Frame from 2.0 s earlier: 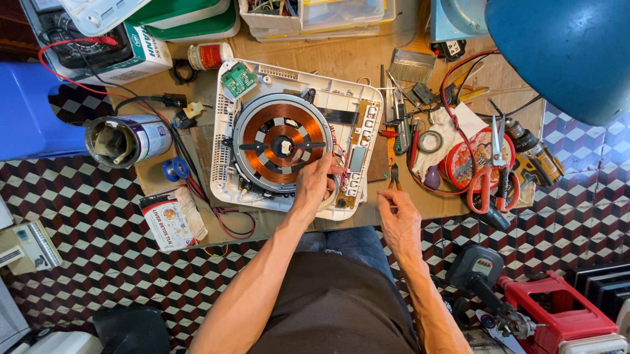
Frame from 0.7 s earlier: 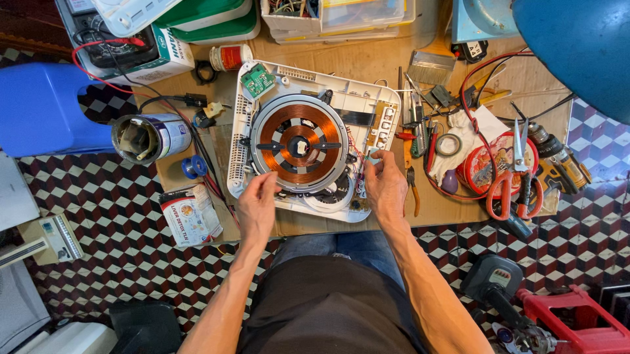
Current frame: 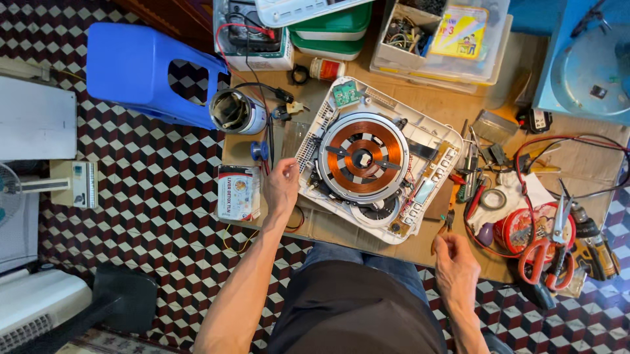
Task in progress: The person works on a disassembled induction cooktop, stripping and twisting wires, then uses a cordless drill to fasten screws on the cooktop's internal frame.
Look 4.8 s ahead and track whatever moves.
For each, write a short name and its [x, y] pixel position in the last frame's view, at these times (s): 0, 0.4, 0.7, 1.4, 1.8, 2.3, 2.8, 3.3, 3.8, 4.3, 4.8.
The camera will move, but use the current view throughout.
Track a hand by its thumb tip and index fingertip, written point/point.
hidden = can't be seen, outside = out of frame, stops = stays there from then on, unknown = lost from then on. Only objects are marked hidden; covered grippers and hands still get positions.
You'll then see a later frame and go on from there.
yellow and black cordless drill: [594, 248] [594, 248] [594, 248] [594, 248] [594, 248] [594, 248] [594, 248] outside outside outside [599, 275]
left hand: [297, 165]/[292, 162] [309, 159]/[309, 155] [312, 161]/[308, 159] [313, 166]/[311, 163] [312, 162]/[312, 159] [310, 192]/[306, 198] [378, 254]/[364, 244] [408, 263]/[398, 251] [451, 197]/[442, 188] [425, 101]/[421, 96] [427, 97]/[425, 99]
right hand: [439, 239]/[440, 241] [456, 266]/[448, 279] [451, 278]/[448, 282] [444, 277]/[446, 283] [455, 283]/[456, 285] [626, 262]/[626, 263] outside [621, 255]/[617, 249] outside outside [596, 279]/[597, 271]

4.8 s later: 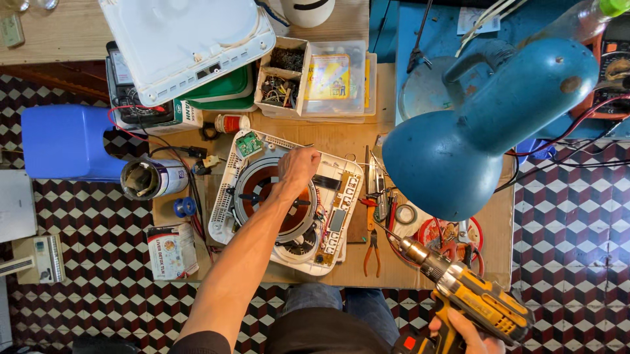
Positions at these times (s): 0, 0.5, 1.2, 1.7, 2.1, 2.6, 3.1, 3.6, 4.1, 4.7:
yellow and black cordless drill: [474, 298] [468, 300] [468, 307] [471, 308] [472, 305] [471, 307] [502, 332] [407, 293] [324, 322] [254, 310]
left hand: [315, 158]/[314, 160] [319, 163]/[319, 160] [324, 158]/[321, 158] [324, 159]/[319, 157] [325, 161]/[323, 158] [314, 153]/[320, 149] [350, 209]/[348, 205] [252, 273]/[266, 275] [207, 274]/[222, 278] [242, 242]/[251, 240]
right hand: [460, 307]/[467, 296] [453, 304]/[457, 291] [449, 315]/[448, 306] [449, 316]/[454, 301] [447, 319]/[453, 303] [450, 322]/[457, 304] [461, 332]/[466, 300] [374, 345]/[380, 318] outside/[288, 341] [233, 335]/[237, 292]

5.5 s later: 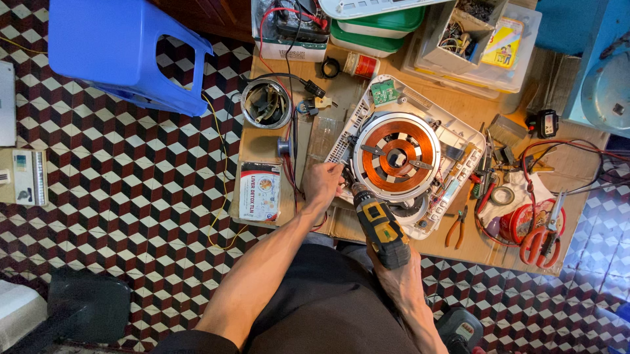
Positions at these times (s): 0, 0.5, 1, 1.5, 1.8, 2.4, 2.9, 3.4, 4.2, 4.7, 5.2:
yellow and black cordless drill: [381, 228] [385, 223] [382, 200] [381, 193] [382, 189] [382, 188] [385, 186] [388, 183] [389, 183] [382, 186] [389, 207]
left hand: [341, 165]/[342, 167] [343, 167]/[341, 162] [345, 164]/[341, 167] [348, 162]/[346, 166] [348, 161]/[345, 167] [348, 160]/[345, 167] [350, 161]/[346, 166] [351, 162]/[345, 167] [352, 163]/[346, 166] [352, 163]/[348, 163] [350, 184]/[345, 179]
right hand: [371, 248]/[375, 239] [373, 243]/[379, 236] [371, 218]/[379, 208] [368, 210]/[377, 211] [371, 208]/[379, 210] [371, 207]/[379, 204] [375, 206]/[381, 201] [376, 202]/[383, 196] [381, 204]/[387, 194] [378, 200]/[388, 188] [383, 229]/[390, 214]

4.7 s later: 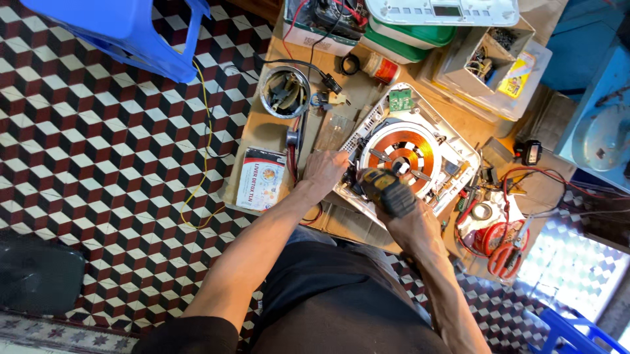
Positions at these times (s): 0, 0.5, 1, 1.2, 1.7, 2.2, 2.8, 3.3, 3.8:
yellow and black cordless drill: [388, 193] [391, 214] [390, 212] [388, 214] [433, 250] [577, 324] [555, 250] [544, 233] [597, 263]
left hand: [346, 161]/[341, 161] [341, 181]/[336, 176] [339, 184]/[335, 183] [339, 184]/[335, 184] [339, 184]/[334, 182] [329, 201]/[320, 188] [360, 301]/[344, 287] [405, 293]/[393, 281] [411, 248]/[401, 243]
right hand: [376, 204]/[386, 192] [376, 232]/[382, 218] [375, 233]/[380, 220] [374, 232]/[378, 219] [409, 268]/[415, 257] [550, 313]/[544, 301] [534, 247]/[523, 240] [524, 241]/[523, 241] [466, 240]/[460, 236]

